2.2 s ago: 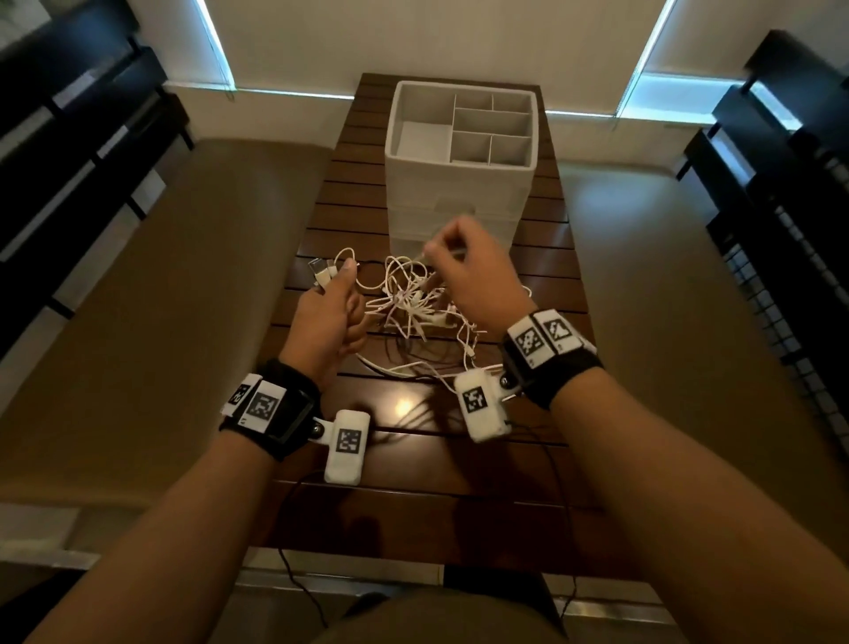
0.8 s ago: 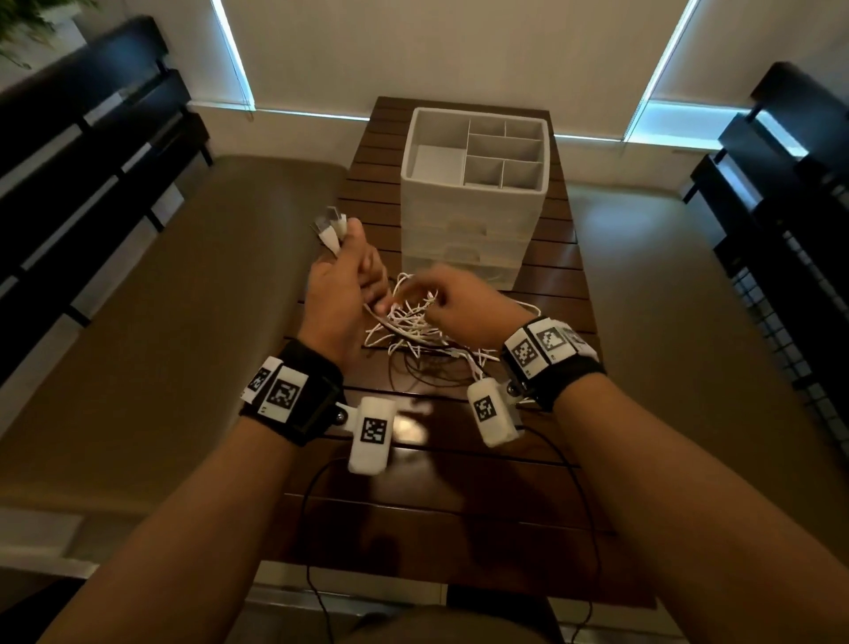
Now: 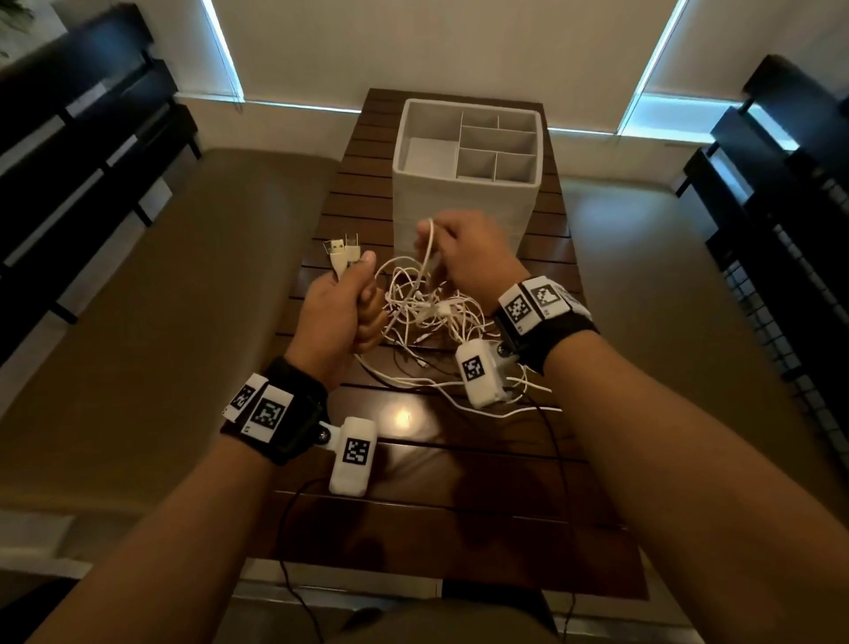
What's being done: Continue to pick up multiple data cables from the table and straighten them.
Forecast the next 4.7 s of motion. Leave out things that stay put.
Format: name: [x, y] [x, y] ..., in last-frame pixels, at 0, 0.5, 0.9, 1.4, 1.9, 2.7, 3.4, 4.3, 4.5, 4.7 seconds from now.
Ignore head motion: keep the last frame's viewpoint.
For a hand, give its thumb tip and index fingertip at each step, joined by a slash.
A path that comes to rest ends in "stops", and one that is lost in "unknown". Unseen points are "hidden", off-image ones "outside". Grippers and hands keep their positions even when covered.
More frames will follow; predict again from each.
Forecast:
bundle of USB data cables: [361, 361] [371, 346] [357, 362] [354, 372] [344, 375] [375, 352] [345, 377] [366, 386] [366, 380] [364, 363]
white USB cable: [430, 239] [419, 239] [435, 170] [464, 121] [431, 144] [373, 197] [486, 244] [547, 360] hidden hidden
left hand: [372, 259]/[361, 299] [407, 248]/[411, 283] [380, 263]/[388, 293] [370, 270]/[377, 296] [355, 281]/[362, 305] [394, 257]/[404, 266] [365, 282]/[384, 307] [397, 288]/[405, 330] [377, 272]/[387, 321] [346, 253]/[372, 308]
right hand: [422, 223]/[420, 247] [412, 234]/[411, 241] [444, 182]/[431, 199] [463, 91]/[445, 97] [402, 145]/[417, 136] [410, 293]/[414, 302] [520, 223]/[513, 212] [575, 334]/[591, 344] [523, 346]/[525, 346] [471, 352]/[470, 350]

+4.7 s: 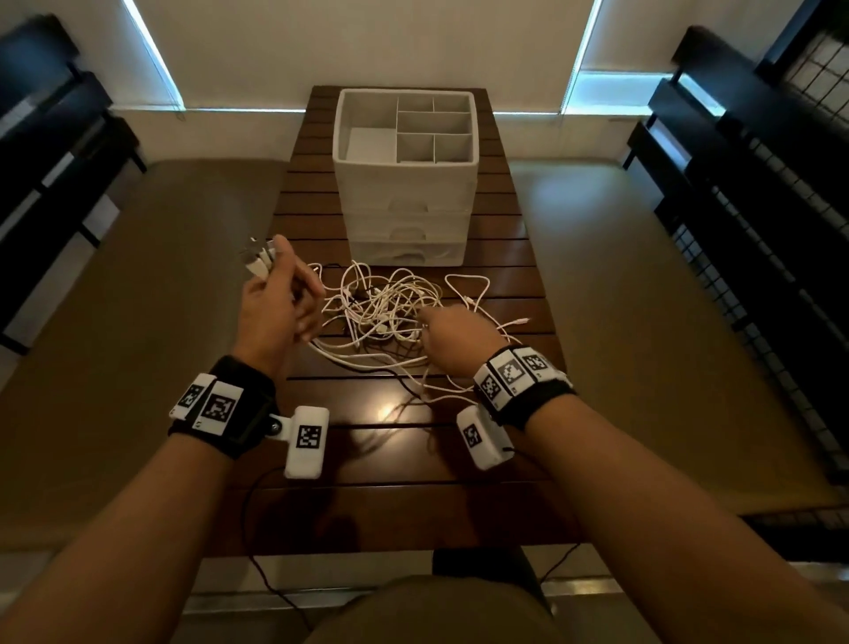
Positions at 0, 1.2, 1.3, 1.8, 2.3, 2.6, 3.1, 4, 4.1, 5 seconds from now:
bundle of USB data cables: [318, 349] [295, 351] [296, 350] [298, 332] [304, 331] [296, 321] [297, 331] [323, 313] [328, 329] [327, 368]
left hand: [283, 240]/[317, 292] [268, 246]/[285, 296] [268, 244]/[286, 295] [240, 217]/[273, 276] [254, 222]/[258, 275] [238, 225]/[248, 274] [245, 231]/[254, 277] [276, 210]/[267, 261] [292, 232]/[281, 275] [305, 272]/[297, 315]
right hand: [425, 329]/[426, 327] [579, 356]/[622, 362] [574, 357]/[615, 359] [419, 354]/[432, 320] [510, 327]/[509, 336] [495, 361]/[506, 343] [516, 364]/[529, 354] [365, 340]/[392, 362] [362, 374]/[405, 397] [472, 320]/[473, 324]

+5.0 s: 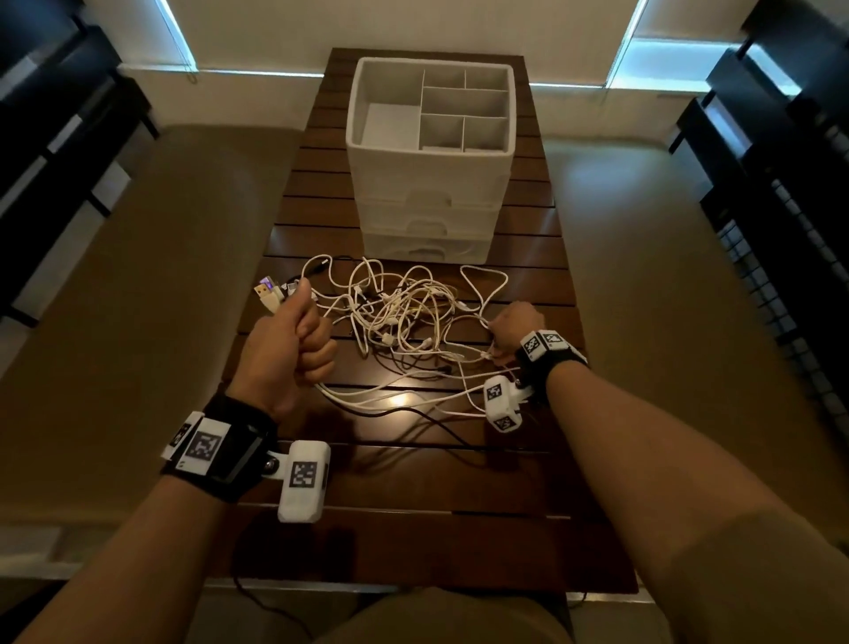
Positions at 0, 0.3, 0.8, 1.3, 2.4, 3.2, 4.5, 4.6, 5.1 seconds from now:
bundle of USB data cables: [328, 393] [324, 394] [324, 391] [328, 375] [358, 364] [318, 369] [335, 355] [325, 354] [316, 382]
white USB cable: hidden hidden hidden hidden hidden [390, 242] [372, 253] [367, 253] [364, 158]
left hand: [307, 281]/[296, 332] [301, 284]/[291, 334] [305, 279]/[293, 331] [309, 267]/[321, 305] [360, 258]/[373, 293] [333, 260]/[311, 293] [360, 263]/[363, 265] [345, 261]/[355, 262] [313, 278]/[331, 290]
right hand: [493, 328]/[494, 333] [517, 303]/[506, 299] [504, 326]/[516, 333] [488, 276]/[492, 275] [363, 312]/[375, 313] [380, 233]/[378, 246] [369, 262]/[370, 252] [394, 283]/[389, 284] [416, 215]/[408, 224]

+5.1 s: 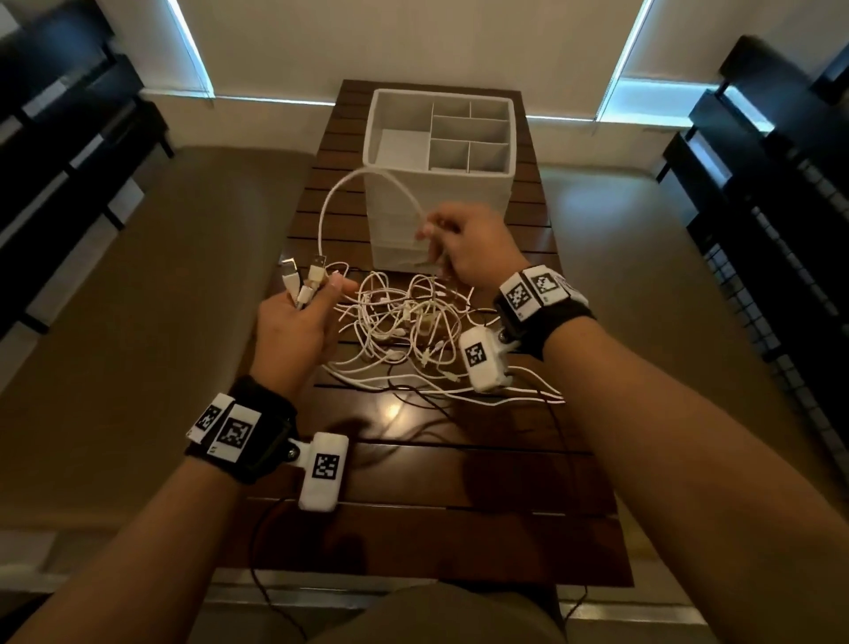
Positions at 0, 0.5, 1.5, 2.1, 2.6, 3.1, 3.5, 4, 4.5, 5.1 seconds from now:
bundle of USB data cables: [334, 374] [325, 386] [327, 362] [326, 363] [321, 374] [310, 379] [319, 375] [316, 373] [323, 374] [334, 375]
white USB cable: [385, 174] [408, 148] [485, 315] [520, 316] [536, 246] [519, 289] [507, 309] [561, 297] [522, 305] [539, 374]
left hand: [336, 279]/[350, 291] [331, 297]/[347, 311] [269, 257]/[296, 313] [268, 256]/[287, 316] [272, 269]/[286, 326] [259, 274]/[274, 329] [277, 270]/[285, 325] [272, 267]/[283, 322] [286, 267]/[294, 321] [296, 266]/[300, 322]
right hand: [428, 225]/[420, 234] [442, 151]/[438, 159] [506, 320]/[508, 319] [418, 337]/[387, 335] [474, 290]/[470, 298] [547, 328]/[551, 323] [511, 341]/[523, 349] [539, 339]/[539, 336] [516, 309]/[534, 267] [566, 375]/[548, 389]

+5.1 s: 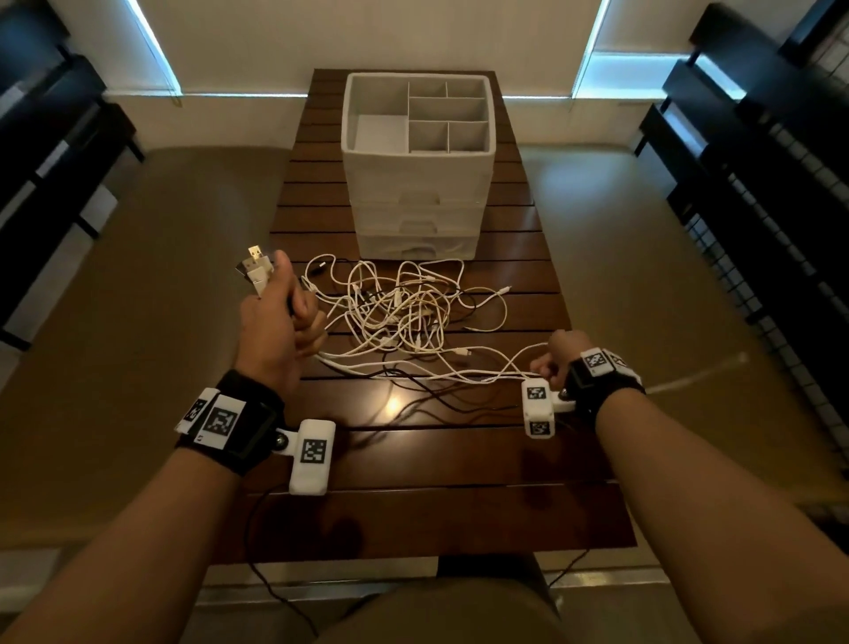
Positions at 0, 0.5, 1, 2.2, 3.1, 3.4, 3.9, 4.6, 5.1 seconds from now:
bundle of USB data cables: [330, 364] [334, 344] [351, 365] [330, 363] [339, 398] [346, 399] [357, 368] [356, 360] [371, 408]
thin white data cable: hidden hidden hidden hidden [435, 272] [411, 238] [391, 167] [372, 241] [398, 230]
left hand: [283, 256]/[292, 311] [255, 234]/[293, 299] [348, 268]/[337, 306] [333, 263]/[316, 295] [346, 308]/[323, 328] [349, 306]/[325, 328] [339, 251]/[376, 274] [343, 261]/[357, 284] [392, 310]/[397, 335]
right hand: [559, 349]/[542, 364] [392, 345]/[379, 341] [360, 246]/[342, 228] [353, 221]/[335, 217] [436, 292]/[429, 296] [424, 218]/[419, 226] [405, 176]/[404, 184] [407, 253]/[386, 261] [400, 180]/[394, 197]

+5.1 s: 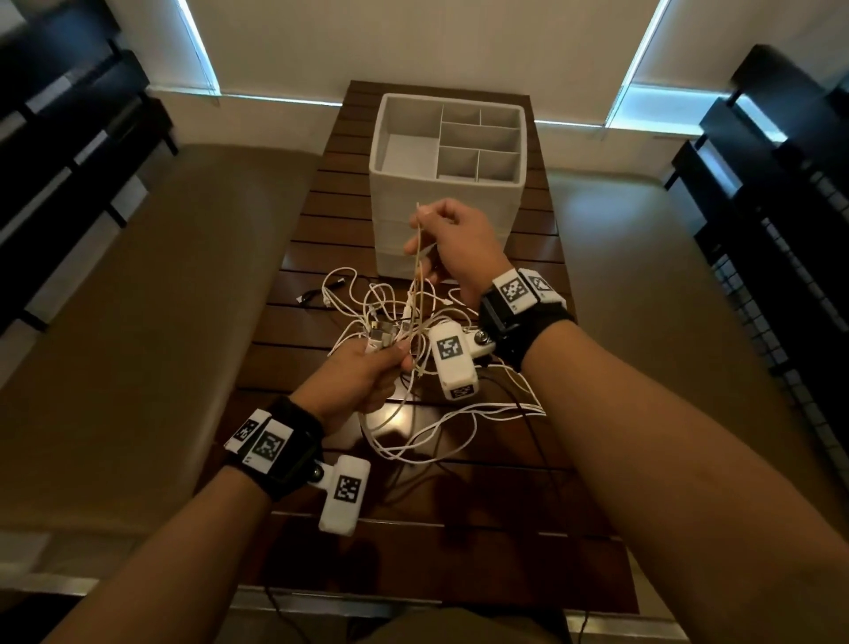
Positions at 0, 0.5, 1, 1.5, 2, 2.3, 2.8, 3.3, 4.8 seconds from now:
bundle of USB data cables: [373, 441] [362, 380] [362, 352] [359, 340] [321, 385] [320, 381] [323, 389] [327, 396] [326, 412]
thin white data cable: [418, 259] [391, 289] hidden hidden hidden hidden hidden hidden hidden
thin off-white data cable: hidden hidden hidden hidden hidden hidden [457, 264] [446, 246] [449, 244]
left hand: [404, 340]/[406, 367] [358, 274]/[390, 287] [371, 256]/[361, 284] [350, 259]/[333, 289] [325, 300]/[285, 323] [311, 290]/[295, 326] [318, 296]/[289, 327] [332, 304]/[305, 327] [335, 323]/[312, 346]
right hand: [425, 209]/[417, 225] [408, 272]/[408, 281] [398, 362]/[397, 361] [404, 371]/[403, 367] [464, 311]/[466, 263] [466, 376]/[443, 324] [461, 243]/[462, 253] [484, 123]/[480, 147] [537, 144]/[522, 158]

